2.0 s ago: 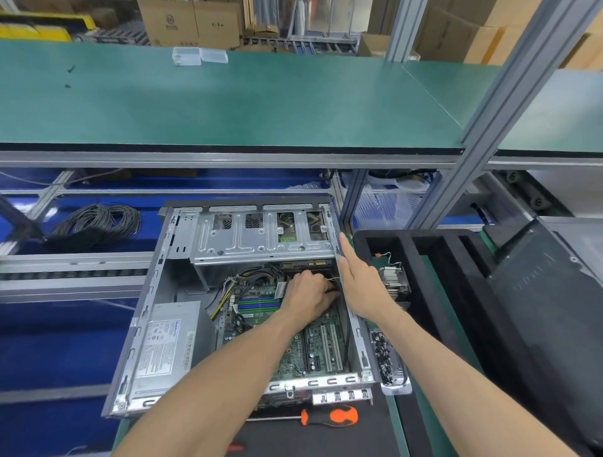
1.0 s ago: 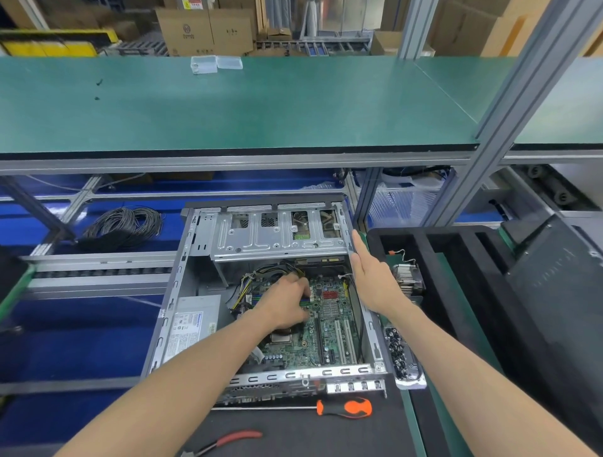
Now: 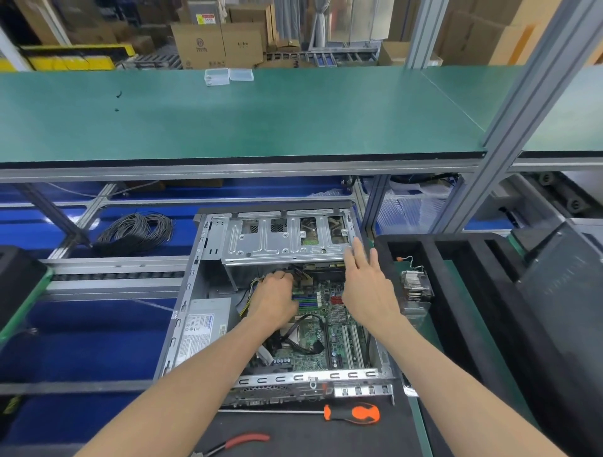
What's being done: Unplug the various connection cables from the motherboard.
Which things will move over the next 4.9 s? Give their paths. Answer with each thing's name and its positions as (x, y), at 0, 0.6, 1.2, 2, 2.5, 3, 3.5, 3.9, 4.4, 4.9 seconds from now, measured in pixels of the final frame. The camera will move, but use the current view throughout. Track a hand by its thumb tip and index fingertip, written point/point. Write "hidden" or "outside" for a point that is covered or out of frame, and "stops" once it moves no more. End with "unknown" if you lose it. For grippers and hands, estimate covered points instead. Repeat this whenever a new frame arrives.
black cable with white label: (301, 347) (300, 346) (298, 346) (286, 345) (283, 336) (270, 276) (311, 228) (426, 239) (470, 301) (444, 321)
left hand: (292, 297)/(288, 281) (276, 284)/(275, 290) (275, 288)/(278, 294) (282, 305)/(278, 302) (264, 314)/(266, 318) (265, 238)/(274, 248) (281, 191)/(293, 193) (404, 227)/(411, 214) (449, 266)/(468, 253) (370, 234)/(372, 239)
right hand: (354, 284)/(352, 243) (347, 284)/(349, 243) (345, 285)/(345, 244) (339, 282)/(334, 265) (300, 354)/(292, 319) (294, 309)/(300, 322) (348, 238)/(344, 253) (479, 247)/(467, 253) (537, 321)/(515, 313) (402, 258)/(397, 264)

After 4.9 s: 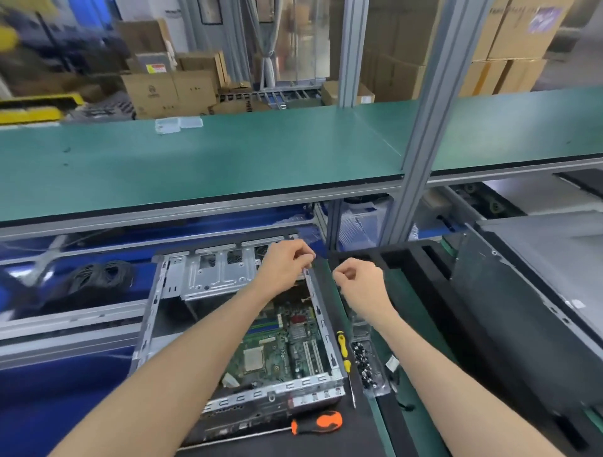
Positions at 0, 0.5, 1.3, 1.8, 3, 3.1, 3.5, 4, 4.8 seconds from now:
yellow and black power wire bundle: (224, 311) (224, 311) (254, 302) (214, 320) (204, 329) (204, 330) (205, 330) (207, 326) (213, 320)
left hand: (310, 254)/(312, 259) (228, 293)/(231, 298) (252, 308)/(247, 307) (248, 305)/(247, 299) (227, 308)/(230, 305) (227, 309)/(231, 305) (226, 308)/(231, 306) (216, 320)/(225, 306) (200, 312)/(204, 313)
right hand: (339, 272)/(335, 278) (270, 303)/(268, 304) (275, 313)/(272, 315) (277, 308)/(273, 314) (279, 308)/(273, 308) (279, 307)/(273, 307) (284, 308)/(274, 312) (277, 313)/(272, 314) (240, 332)/(238, 319)

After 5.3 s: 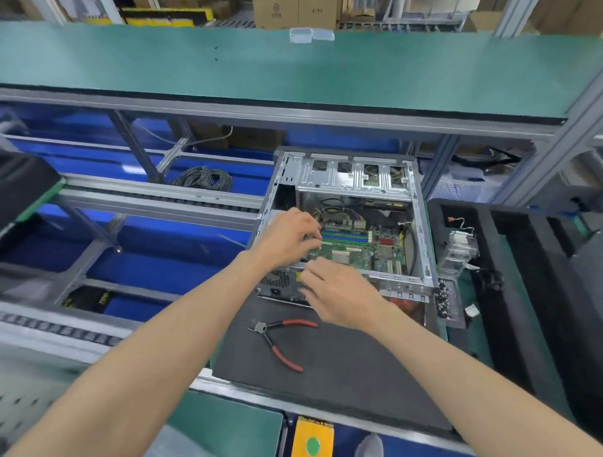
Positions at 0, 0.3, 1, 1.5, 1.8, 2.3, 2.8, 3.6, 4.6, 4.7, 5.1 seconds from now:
red-handled cutting pliers: (279, 339) (279, 341) (284, 312) (324, 244) (334, 216) (348, 231) (347, 235) (342, 233) stops
yellow and black power wire bundle: (322, 211) (322, 211) (322, 211) (327, 207) (316, 210) (325, 207) (326, 209) (329, 207) (333, 198) (333, 197) (337, 189)
left hand: (322, 238)/(320, 238) (316, 246)/(314, 247) (320, 242)/(318, 240) (321, 187)/(325, 200) (330, 192)/(328, 194) (310, 210)/(311, 211) (320, 212)/(315, 211) (319, 211)/(319, 216) (317, 212)/(319, 215) stops
right hand: (306, 290)/(309, 284) (294, 321)/(283, 309) (320, 291)/(304, 284) (360, 235)/(344, 223) (344, 202)/(347, 202) (337, 246)/(355, 223) (342, 245)/(356, 221) (342, 237)/(350, 222) (345, 234)/(349, 218) (353, 234)/(352, 220) (343, 240)/(352, 225)

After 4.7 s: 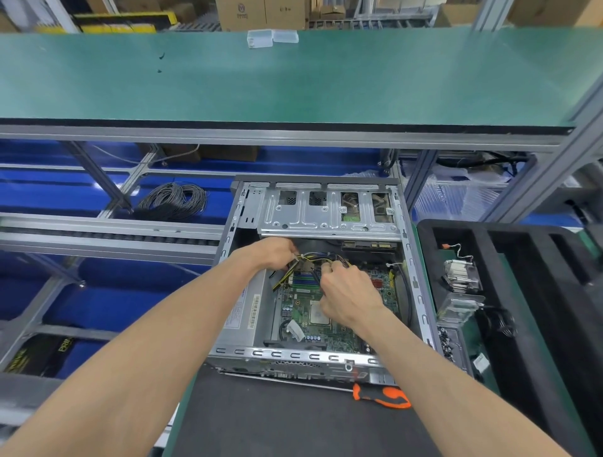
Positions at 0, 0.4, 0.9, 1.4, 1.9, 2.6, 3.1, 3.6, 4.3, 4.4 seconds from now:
red-handled cutting pliers: (319, 279) (320, 285) (326, 289) (331, 288) (336, 287) (340, 290) (345, 291) (344, 292) (337, 288) (333, 284)
yellow and black power wire bundle: (301, 260) (300, 262) (362, 287) (362, 287) (362, 287) (313, 254) (288, 265) (284, 269) (294, 261) (294, 261)
thin grey cable tie: hidden (293, 260) (309, 250) (443, 256) (469, 328) stops
left hand: (289, 254)/(293, 257) (284, 254)/(289, 259) (308, 243)/(311, 246) (484, 234)/(472, 250) (400, 209)/(399, 218) (300, 268)/(303, 260) (269, 263)/(276, 264) (280, 264)/(277, 263) (296, 252)/(302, 258) (294, 249)/(299, 255)
right hand: (333, 287)/(331, 266) (321, 296)/(331, 275) (326, 303)/(340, 279) (351, 298)/(357, 293) (338, 300)/(350, 270) (345, 306)/(354, 281) (350, 306)/(357, 279) (349, 306)/(358, 280) (337, 308)/(342, 272) (335, 308)/(336, 270)

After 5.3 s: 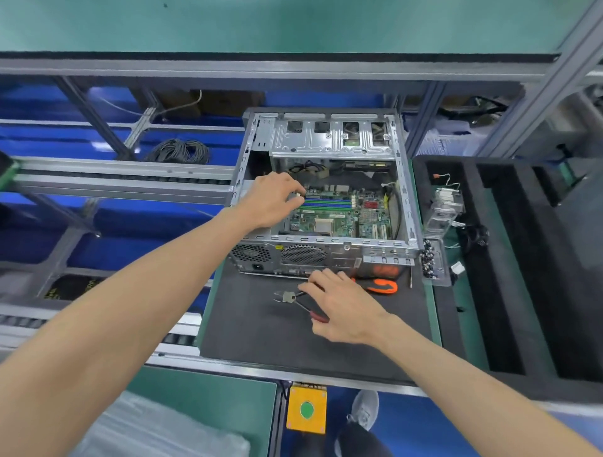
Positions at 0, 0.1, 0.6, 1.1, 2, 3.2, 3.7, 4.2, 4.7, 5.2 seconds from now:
red-handled cutting pliers: (305, 304) (306, 311) (314, 322) stops
left hand: (301, 193)/(303, 190) (302, 194)/(304, 190) (305, 197)/(304, 194) (322, 215)/(320, 216) (322, 234)/(318, 223) (316, 233)/(318, 222) (316, 235)/(317, 224) (310, 226)/(313, 227) (296, 224)/(292, 229) (320, 204)/(326, 207)
right hand: (312, 319)/(302, 284) (311, 325)/(302, 291) (302, 273)/(307, 267) (340, 210)/(335, 206) (350, 237)/(355, 242) (342, 238)/(343, 240) (344, 236)/(345, 240) (340, 219)/(341, 220) (353, 236)/(345, 242) (349, 229)/(342, 233)

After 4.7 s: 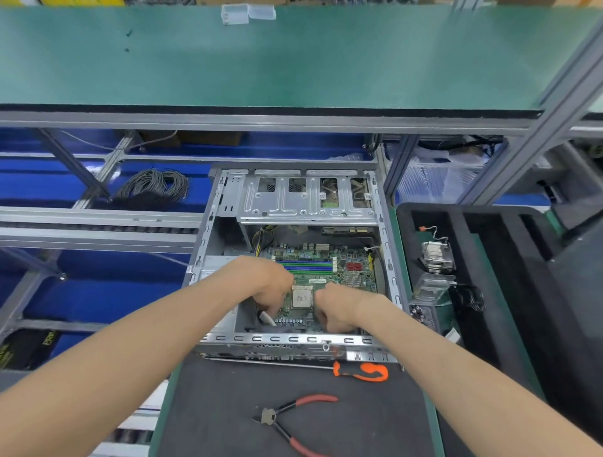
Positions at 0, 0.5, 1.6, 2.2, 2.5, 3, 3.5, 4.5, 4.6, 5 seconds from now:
left hand: (270, 303)/(265, 309) (297, 274)/(304, 276) (363, 248)/(361, 244) (348, 250)/(345, 258) (351, 248)/(347, 262) (348, 251)/(346, 261) (351, 239)/(343, 254) (373, 252)/(370, 249) stops
right hand: (336, 314)/(327, 321) (330, 306)/(323, 307) (337, 286)/(344, 278) (333, 296)/(343, 274) (332, 296)/(342, 274) (331, 300)/(343, 278) (329, 300)/(343, 263) (330, 302)/(343, 284) (330, 301)/(343, 282) (331, 301)/(343, 277)

